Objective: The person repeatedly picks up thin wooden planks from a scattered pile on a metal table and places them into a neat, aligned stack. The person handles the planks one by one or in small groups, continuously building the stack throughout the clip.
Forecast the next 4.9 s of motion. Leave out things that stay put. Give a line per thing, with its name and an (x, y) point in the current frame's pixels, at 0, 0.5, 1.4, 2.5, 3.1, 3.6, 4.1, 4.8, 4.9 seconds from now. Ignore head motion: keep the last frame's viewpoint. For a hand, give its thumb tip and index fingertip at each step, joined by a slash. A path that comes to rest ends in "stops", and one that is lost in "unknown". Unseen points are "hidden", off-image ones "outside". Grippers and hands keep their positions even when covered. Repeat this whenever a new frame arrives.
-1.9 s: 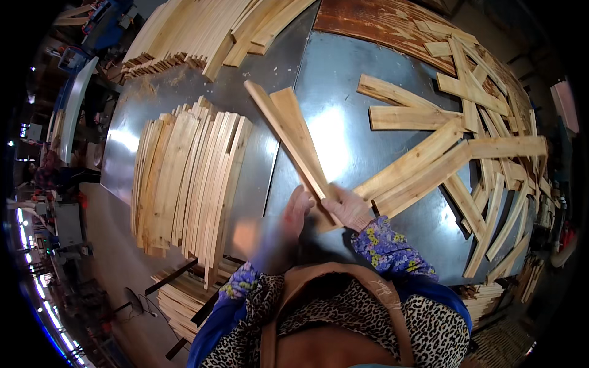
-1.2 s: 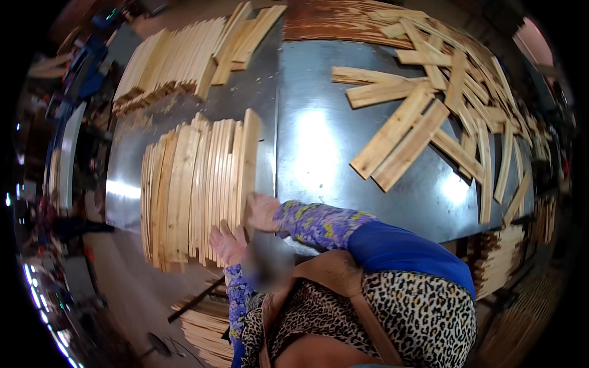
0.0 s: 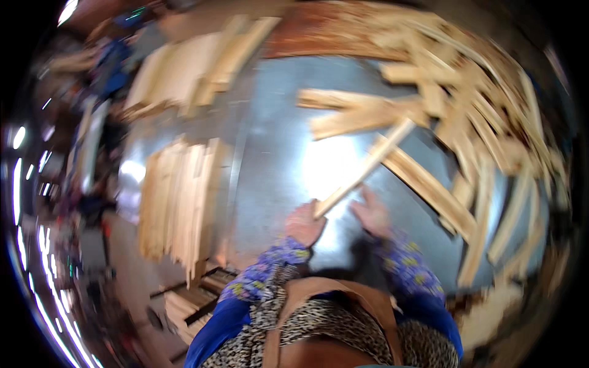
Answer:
light wooden plank: (364, 167) (238, 189) hidden hidden hidden hidden hidden hidden hidden
pinkish wooden plank: (365, 170) (244, 187) hidden hidden hidden hidden hidden hidden hidden
grainy wooden plank: (428, 189) (356, 165) hidden hidden hidden hidden hidden hidden hidden
bark-edged wooden plank: (341, 98) (341, 98) (341, 98) (345, 154) (338, 32) (335, 21) stops
golden wooden plank: (364, 120) (364, 120) (355, 108) (355, 155) (345, 32) (339, 23) stops
knotty wooden plank: (458, 106) (458, 106) (458, 106) (458, 106) (458, 106) (442, 73) (356, 115) (301, 59) (299, 51)
wide wooden plank: (419, 75) (419, 75) (419, 75) (419, 75) (394, 64) (403, 64) (396, 64) (399, 151) (399, 151)
left hand: (325, 217)/(317, 202) (239, 240)/(228, 237) (217, 226)/(199, 215) (219, 225)/(204, 214) (213, 222)/(196, 205) (346, 175)/(335, 164) (361, 166)/(353, 158) (280, 102)/(275, 98) (277, 89)/(271, 87)
right hand: (351, 202)/(363, 186) (375, 187)/(381, 163) (321, 128)/(309, 116) (344, 191)/(358, 180) (374, 77)/(390, 71) (416, 121)/(432, 113) (424, 55)/(433, 50) (412, 136)/(414, 130) (409, 109)/(409, 103)

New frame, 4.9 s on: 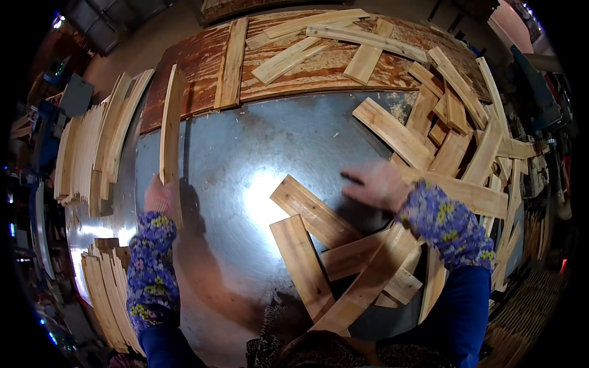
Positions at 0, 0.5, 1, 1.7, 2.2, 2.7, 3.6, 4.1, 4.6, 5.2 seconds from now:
bark-edged wooden plank: (225, 63) (225, 63) (278, 88) (307, 82) (309, 47) (351, 43) (351, 43) hidden hidden hidden
golden wooden plank: (233, 63) (233, 63) (289, 87) (318, 81) (311, 44) (359, 41) (359, 41) (359, 41) hidden hidden
knotty wooden plank: (171, 138) (189, 66) (266, 68) (228, 146) (226, 150) (223, 149) (221, 153) (221, 150) (217, 216) (242, 325)
wide wooden plank: (368, 281) (368, 281) (368, 281) (368, 281) (368, 281) (368, 281) (368, 281) (368, 281) (368, 281) (266, 303)
left hand: (171, 182)/(166, 176) (177, 108)/(174, 106) (231, 116)/(229, 104) (229, 185)/(223, 177) (228, 185)/(226, 174) (226, 182)/(227, 170) (220, 188)/(219, 175) (214, 191)/(213, 176) (215, 245)/(215, 231) (234, 325)/(247, 320)
right hand: (345, 189)/(347, 173) (396, 168)/(407, 131) (395, 173)/(401, 141) (301, 145)/(320, 113) (317, 78)/(340, 62) (431, 172)/(445, 139) (389, 147)/(403, 146) (371, 102)/(390, 96) (396, 264)/(403, 240) (261, 313)/(267, 295)

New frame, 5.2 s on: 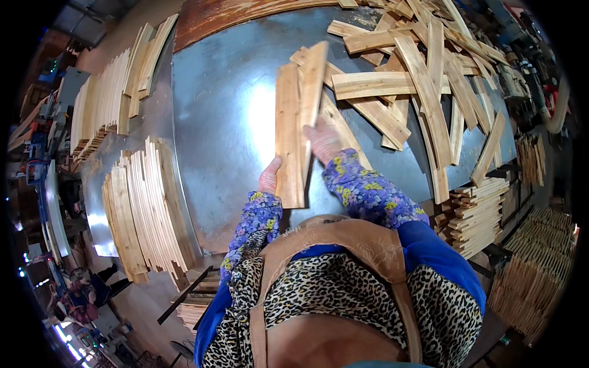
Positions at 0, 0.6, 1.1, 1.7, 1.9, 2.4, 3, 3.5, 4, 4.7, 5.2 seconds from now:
knotty wooden plank: (290, 138) (195, 174) hidden hidden hidden hidden hidden hidden hidden hidden hidden
wide wooden plank: (311, 101) (204, 169) hidden hidden hidden hidden hidden hidden hidden hidden hidden
tan wooden plank: (345, 133) (330, 122) (191, 212) hidden hidden hidden hidden hidden hidden hidden hidden
reddish knotty plank: (354, 97) (354, 97) (354, 97) (354, 97) (354, 97) (354, 97) (354, 97) (306, 83) hidden hidden hidden
pale wooden plank: (387, 85) (387, 85) (387, 85) (387, 85) (387, 85) (379, 71) (288, 78) (256, 114) (238, 124) (228, 123) (222, 144)
long wooden plank: (428, 97) (428, 97) (428, 97) (428, 97) (429, 88) (408, 49) (404, 28) outside outside hidden hidden
left hand: (279, 156)/(289, 159) (206, 227)/(190, 223) (197, 217)/(186, 209) (159, 180)/(139, 174) (255, 128)/(240, 111) (341, 96)/(334, 64) (292, 146)/(272, 132) (280, 166)/(273, 154) (249, 168)/(271, 159) (231, 170)/(252, 169) (228, 201)/(241, 191)
right hand: (305, 127)/(307, 120) (345, 161)/(351, 149) (224, 175)/(210, 166) (377, 164)/(383, 151) (429, 148)/(444, 132) (420, 112)/(441, 97) (405, 79)/(392, 60) (325, 124)/(322, 90) (272, 121)/(273, 111) (291, 158)/(290, 157) (291, 66)/(289, 70)

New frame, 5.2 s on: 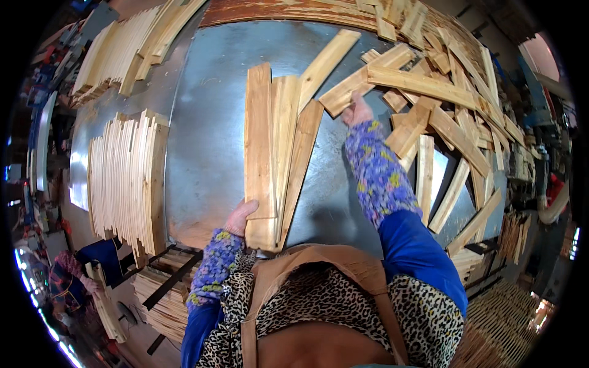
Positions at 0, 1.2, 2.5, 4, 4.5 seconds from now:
pale wooden plank: (260, 143) (209, 212) (232, 187) hidden hidden
light wooden plank: hidden hidden hidden (331, 174) (235, 190)
left hand: (255, 203)/(265, 196) (228, 280)/(223, 266) (229, 259)/(214, 245) (328, 176)/(326, 179) (218, 236)/(216, 230)
right hand: (348, 97)/(343, 99) (331, 65)/(337, 60) (232, 195)/(234, 174) (300, 223)/(298, 213) (383, 214)/(401, 198)

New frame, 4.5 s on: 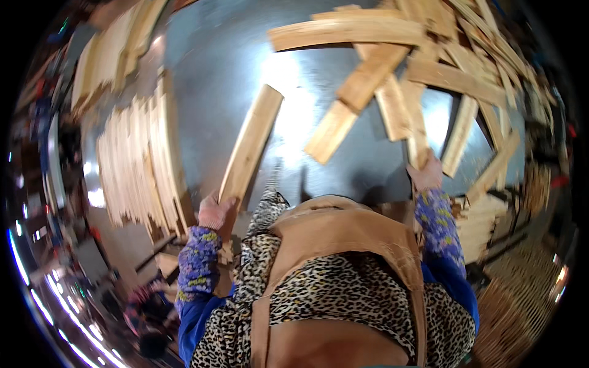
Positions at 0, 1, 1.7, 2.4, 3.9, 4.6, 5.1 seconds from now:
golden wooden plank: hidden hidden hidden hidden (277, 117) (273, 113) (129, 157)
brown wooden plank: hidden hidden hidden hidden (366, 56) (360, 59) (221, 140)
left hand: (234, 198)/(232, 193) (198, 177)/(186, 173) (278, 96)/(258, 69) (181, 185)/(163, 180) (261, 159)/(258, 158) (252, 160)/(247, 157) (124, 190)/(129, 190)
right hand: (408, 167)/(428, 151) (238, 135)/(244, 147) (329, 53)/(327, 62) (384, 38)/(380, 17) (385, 98)/(407, 80) (371, 102)/(386, 75) (210, 170)/(223, 151)

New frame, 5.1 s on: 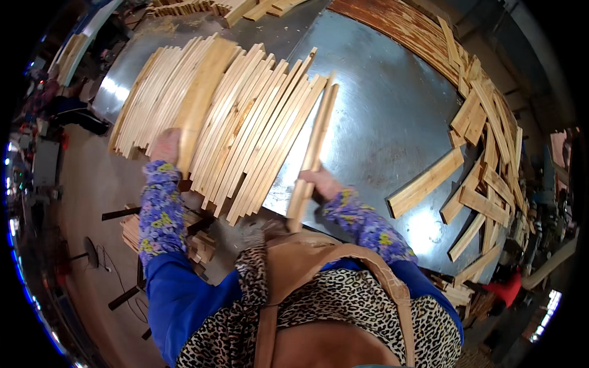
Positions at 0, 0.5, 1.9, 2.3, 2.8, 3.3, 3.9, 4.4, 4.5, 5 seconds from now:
golden wooden plank: (200, 99) (180, 107) stops
brown wooden plank: (315, 152) (350, 162) (447, 111) stops
bundle of aligned wooden planks: (258, 133) (258, 133) (284, 122) (288, 101) outside (263, 142) (238, 128) stops
long pale wooden plank: (269, 120) (269, 120) (303, 99) (315, 88) outside (291, 172) (271, 158) (247, 152) (247, 139) (288, 130)
left hand: (178, 126)/(175, 130) (185, 183)/(167, 176) (233, 107)/(241, 107) (230, 98)/(247, 91) (212, 34)/(212, 1) (214, 160)/(213, 135) (214, 169)/(206, 151) (193, 208)/(201, 189) (188, 210)/(196, 189) (265, 189)/(260, 165)
right hand: (299, 172)/(306, 162) (347, 168)/(344, 167) (343, 91)/(330, 94) (356, 88)/(334, 89) (417, 24)/(390, 10) (330, 136)/(332, 139) (289, 153)/(307, 157) (277, 157)/(293, 150) (280, 152)/(296, 151) (335, 160)/(329, 162)

